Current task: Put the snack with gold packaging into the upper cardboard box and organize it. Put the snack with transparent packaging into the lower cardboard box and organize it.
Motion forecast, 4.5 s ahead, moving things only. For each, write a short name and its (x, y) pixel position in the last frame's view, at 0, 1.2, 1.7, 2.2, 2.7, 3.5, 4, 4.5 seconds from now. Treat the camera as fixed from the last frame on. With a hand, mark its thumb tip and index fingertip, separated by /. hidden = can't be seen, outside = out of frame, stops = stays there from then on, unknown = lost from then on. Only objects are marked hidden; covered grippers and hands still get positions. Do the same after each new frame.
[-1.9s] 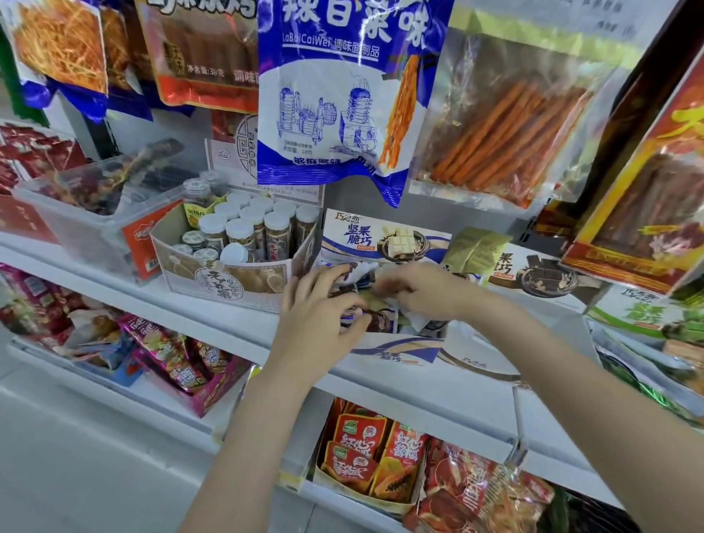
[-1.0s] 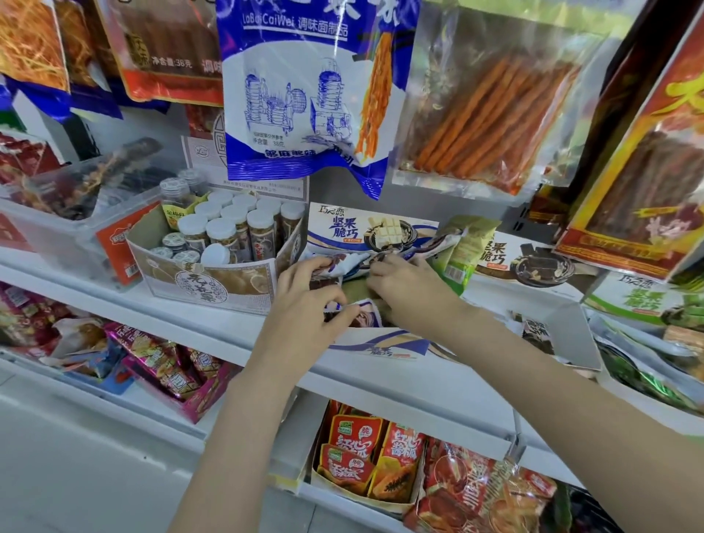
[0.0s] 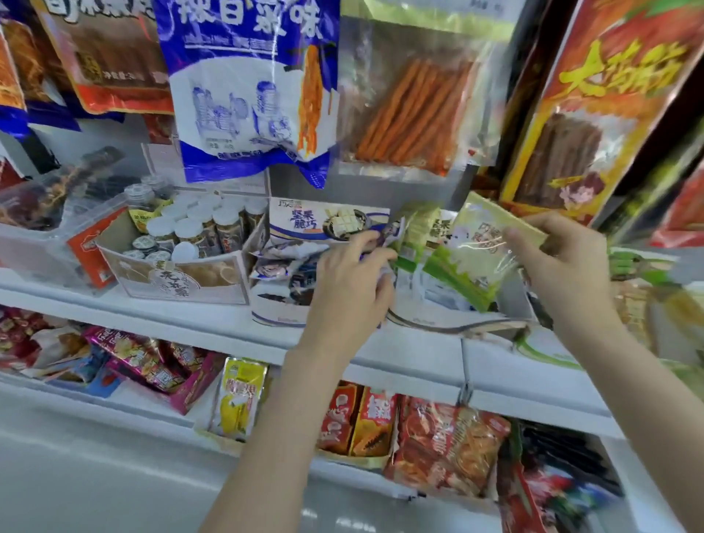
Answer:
green-gold snack pouch: (482, 248) outside stops
green-gold snack pouch: (420, 234) (420, 234) (423, 235) (643, 329) outside outside stops
left hand: (384, 278)/(391, 260) (515, 347)/(514, 326) (398, 311)/(398, 276) (620, 350)/(629, 347) outside (516, 353)/(530, 315) (533, 358)/(545, 336) (594, 336)/(597, 315)
right hand: (504, 224)/(501, 230) (639, 329)/(610, 292) (439, 235)/(426, 226) (673, 353)/(653, 326) outside (576, 307)/(590, 293) (572, 291)/(585, 314) (591, 316)/(557, 284)

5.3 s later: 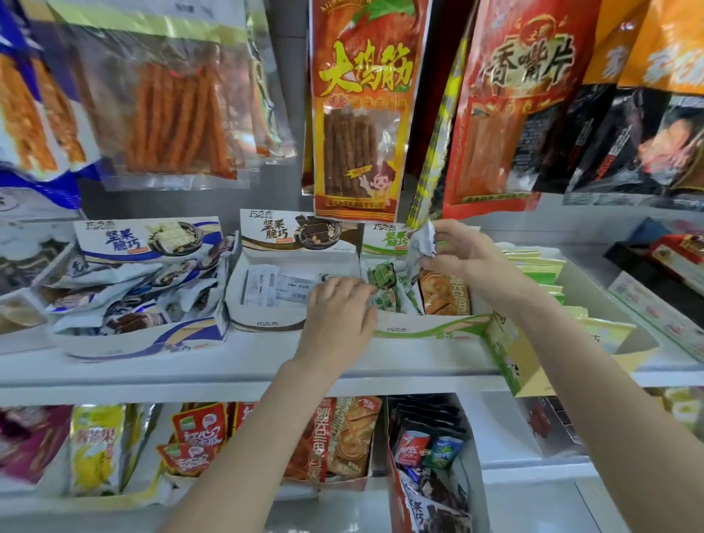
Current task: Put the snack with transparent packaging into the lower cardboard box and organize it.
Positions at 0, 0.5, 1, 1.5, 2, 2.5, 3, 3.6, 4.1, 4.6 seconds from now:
light blue and white snack packet: (421, 248) (229, 236) (204, 274) (165, 290) (238, 258) (191, 291) (176, 274) (196, 292) hidden hidden
brown and white chocolate packet: hidden hidden hidden hidden hidden hidden hidden hidden (147, 274) (170, 289)
blue and white chocolate packet: hidden (164, 315) (164, 315) (165, 321) (138, 290) (170, 274) (123, 294) hidden hidden hidden
left hand: (374, 299)/(375, 281) (117, 310)/(107, 273) (96, 313)/(107, 284) (130, 311)/(138, 301) (107, 273)/(101, 264) (137, 248)/(129, 247) (118, 307)/(130, 302) (201, 325)/(180, 279) (119, 288)/(103, 284) (171, 303)/(149, 312)
right hand: (416, 257)/(411, 236) (205, 226)/(221, 216) (176, 272)/(200, 261) (142, 304)/(151, 267) (199, 244)/(210, 255) (167, 280)/(180, 285) (175, 243)/(206, 260) (202, 284)/(201, 276) (190, 270)/(196, 244) (201, 294)/(194, 288)

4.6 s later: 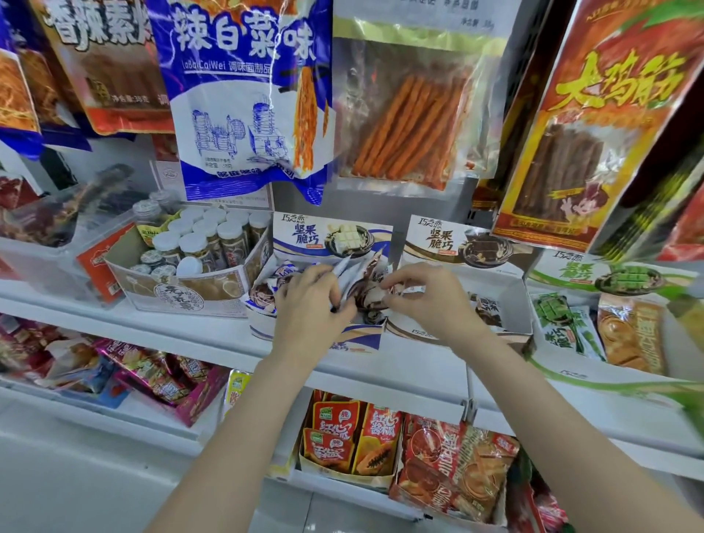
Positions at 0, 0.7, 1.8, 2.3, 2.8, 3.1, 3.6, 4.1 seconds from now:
brown and white chocolate packet: (366, 288) (330, 262) (448, 279) (450, 316) (464, 318) (464, 318) (455, 320) (455, 323)
brown and white chocolate packet: hidden (449, 303) hidden hidden (498, 300) (488, 301) (470, 316) hidden
white-backed chocolate packet: hidden (410, 290) hidden hidden hidden hidden hidden (489, 288)
left hand: (349, 299)/(335, 304) (316, 279)/(309, 292) (445, 278)/(427, 296) (421, 316)/(416, 313) (423, 299)/(437, 265) (422, 299)/(455, 264) (417, 316)/(446, 321) (324, 288)/(340, 276)
right hand: (383, 296)/(377, 289) (347, 298)/(334, 281) (468, 301)/(464, 311) (463, 331)/(457, 298) (514, 283)/(516, 278) (511, 319)/(505, 313) (502, 322)/(450, 302) (499, 283)/(489, 265)

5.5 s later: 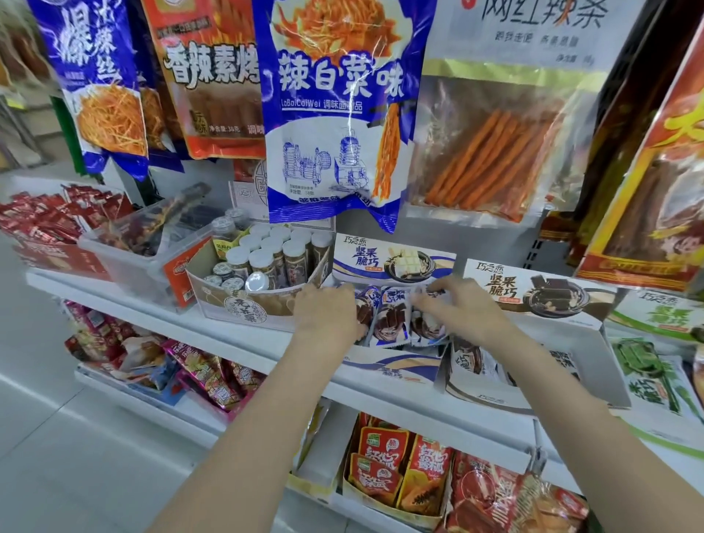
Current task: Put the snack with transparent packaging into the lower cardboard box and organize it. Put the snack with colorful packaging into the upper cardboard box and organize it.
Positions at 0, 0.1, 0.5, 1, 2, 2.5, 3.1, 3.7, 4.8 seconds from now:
bunch of blue and white chocolate packets: (391, 316) (390, 314) (404, 317) (391, 314) (492, 299) (456, 296) (448, 291) (422, 315) (427, 312)
blue and white chocolate packet: hidden hidden (352, 308) (360, 311) hidden hidden (372, 300) (382, 309) (397, 305)
left hand: (359, 318)/(343, 291) (353, 315)/(344, 288) (336, 288)/(325, 284) (350, 317)/(365, 300) (430, 334)/(400, 300) (415, 325)/(391, 290) (380, 297)/(362, 275) (359, 289)/(367, 292) (407, 319)/(382, 288)
right hand: (407, 286)/(422, 281) (377, 310)/(389, 272) (424, 318)/(428, 314) (389, 332)/(395, 274) (480, 318)/(488, 262) (458, 313)/(452, 262) (444, 304)/(445, 258) (428, 292)/(426, 261) (415, 342)/(435, 348)

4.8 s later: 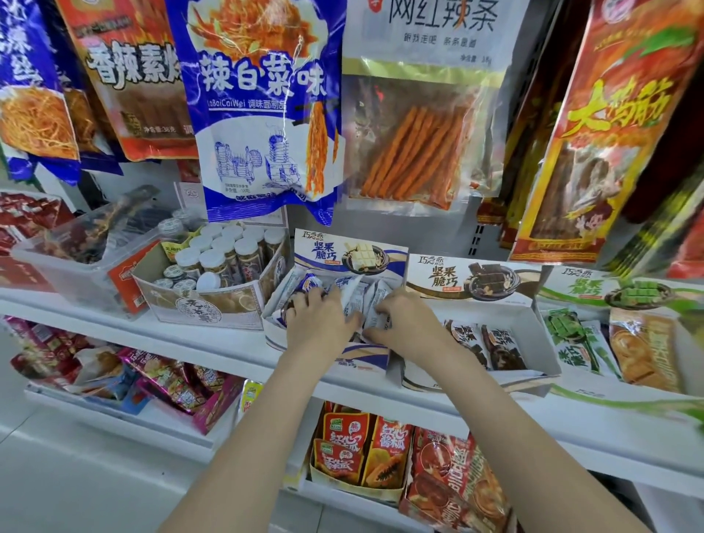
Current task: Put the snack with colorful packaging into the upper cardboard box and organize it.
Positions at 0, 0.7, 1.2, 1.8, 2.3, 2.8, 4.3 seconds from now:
orange transparent biscuit packet: (645, 349) (645, 349) (645, 349) (637, 372) (691, 339) (657, 508) (483, 493)
left hand: (357, 307)/(334, 280) (441, 357)/(439, 322) (535, 381)/(536, 350) (599, 411)/(611, 400) (598, 404)/(611, 390) (630, 512)/(649, 492) (437, 494)/(451, 431)
right hand: (364, 328)/(382, 332) (605, 390)/(586, 365) (648, 415)/(618, 389) (649, 407)/(614, 326) (678, 335)/(700, 330) (635, 503)/(659, 512) (489, 481)/(490, 438)

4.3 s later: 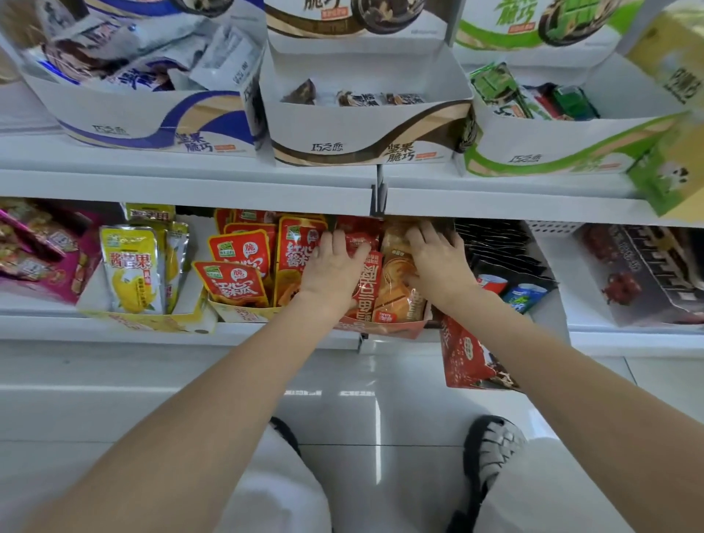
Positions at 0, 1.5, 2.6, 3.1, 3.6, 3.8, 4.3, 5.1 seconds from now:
orange transparent biscuit packet: (399, 286) (405, 262) stops
bunch of red and yellow papaya packets: (232, 282) (232, 282) (232, 282) (225, 279) (234, 280) (261, 275) (258, 281) (252, 275)
left hand: (354, 298)/(364, 236) (356, 291)/(351, 236) (224, 300)/(239, 244) (225, 277)/(218, 237) (217, 237)/(203, 206) (237, 247)/(206, 207) (251, 260)/(227, 218) (222, 247)/(215, 237)
right hand: (404, 273)/(405, 234) (377, 328)/(398, 269) (293, 273)/(287, 231) (242, 290)/(237, 239) (251, 258)/(260, 257) (289, 248)/(298, 242) (278, 246)/(284, 237) (277, 260)/(284, 251)

